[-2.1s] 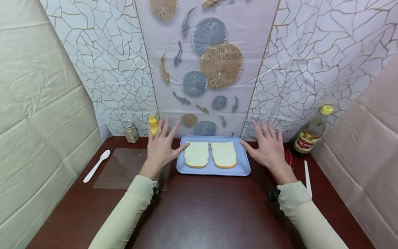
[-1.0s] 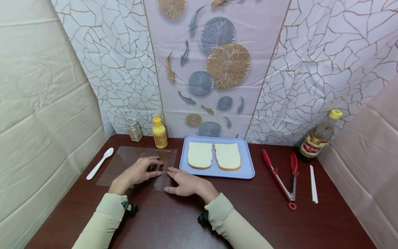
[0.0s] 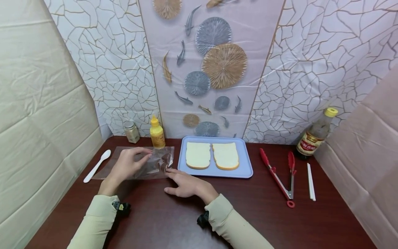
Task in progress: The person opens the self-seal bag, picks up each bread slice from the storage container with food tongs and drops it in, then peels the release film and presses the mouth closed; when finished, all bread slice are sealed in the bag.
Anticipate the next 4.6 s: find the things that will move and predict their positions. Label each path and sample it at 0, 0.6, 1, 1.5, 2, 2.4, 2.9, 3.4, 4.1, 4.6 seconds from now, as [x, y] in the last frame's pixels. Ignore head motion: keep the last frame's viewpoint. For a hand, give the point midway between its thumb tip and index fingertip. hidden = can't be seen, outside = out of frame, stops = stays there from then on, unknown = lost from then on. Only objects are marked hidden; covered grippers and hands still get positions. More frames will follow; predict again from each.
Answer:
red and steel food tongs: [282, 176] [282, 176] [282, 176] [282, 176] [283, 176] [282, 173] [284, 173] [276, 170] [239, 175] [249, 169]
left hand: [156, 153] [159, 157] [160, 159] [160, 160] stops
right hand: [169, 180] [173, 173] [210, 160] [276, 156] [287, 166] [286, 166] [283, 173] [275, 171] [242, 178] [252, 172]

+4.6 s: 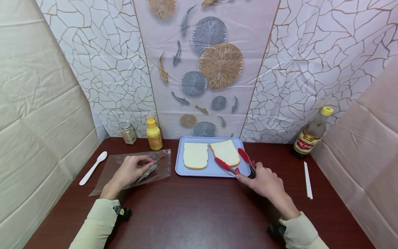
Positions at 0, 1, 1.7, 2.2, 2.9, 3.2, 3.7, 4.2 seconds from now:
red and steel food tongs: [246, 169] [250, 166] [238, 161] [220, 162] [205, 169] [201, 169] [191, 166] [189, 168]
white bread slice: [226, 153] [225, 152] [210, 147] [191, 152] [178, 166] [173, 166] [164, 164] [162, 166]
right hand: [250, 172] [251, 170] [241, 161] [224, 161] [210, 169] [206, 169] [197, 166] [193, 168]

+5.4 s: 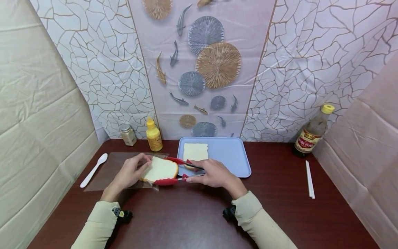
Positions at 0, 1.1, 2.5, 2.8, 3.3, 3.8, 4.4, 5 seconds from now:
clear self-seal plastic bag: [128, 171] [129, 169] [136, 164] [136, 164] [139, 165] stops
red and steel food tongs: [187, 171] [183, 167] [164, 167] [162, 167] [168, 169] [187, 166] [208, 160] [221, 163]
white bread slice: [160, 170] [158, 164] [141, 162] [140, 162] [142, 164] [144, 169] stops
right hand: [191, 170] [188, 165] [170, 165] [169, 166] [174, 167] [192, 166] [211, 159] [226, 163]

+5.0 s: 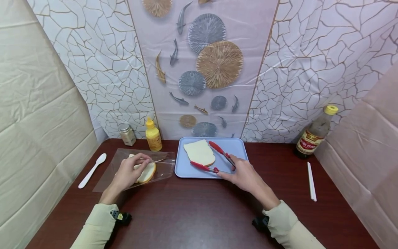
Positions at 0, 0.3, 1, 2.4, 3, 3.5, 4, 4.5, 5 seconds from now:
red and steel food tongs: [221, 164] [232, 165] [225, 161] [212, 169] [200, 171] [187, 170] [180, 171] [169, 170] [161, 171]
white bread slice: [200, 153] [204, 151] [205, 153] [186, 163] [175, 169] [161, 168] [156, 170] [148, 169] [141, 170]
right hand: [226, 164] [236, 166] [230, 161] [217, 168] [206, 171] [194, 169] [187, 169] [175, 169] [167, 170]

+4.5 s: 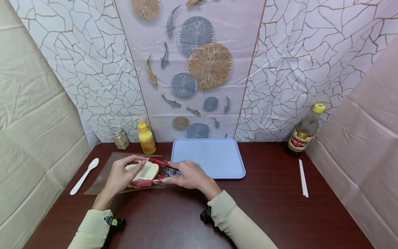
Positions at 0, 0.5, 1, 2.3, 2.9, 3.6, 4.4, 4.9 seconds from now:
red and steel food tongs: [162, 172] [154, 173] [156, 172] [203, 166] [255, 161] [271, 160] [272, 166] [272, 167]
white bread slice: [141, 172] [134, 173] [134, 173] [128, 173] stops
right hand: [169, 171] [160, 172] [162, 170] [209, 165] [259, 163] [275, 163] [276, 169] [270, 160]

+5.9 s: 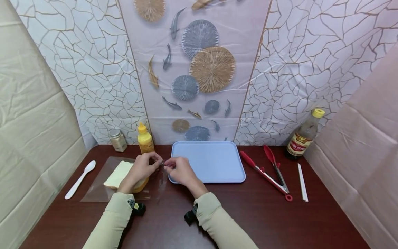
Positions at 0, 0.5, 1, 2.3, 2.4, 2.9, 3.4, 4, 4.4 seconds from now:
thin clear release film strip: hidden hidden hidden [162, 167] [162, 167] [165, 167] [176, 177] [191, 185] [198, 193]
right hand: [169, 165] [169, 165] [169, 165] [170, 169] [170, 168] [175, 166] [189, 173] [220, 180] [226, 190]

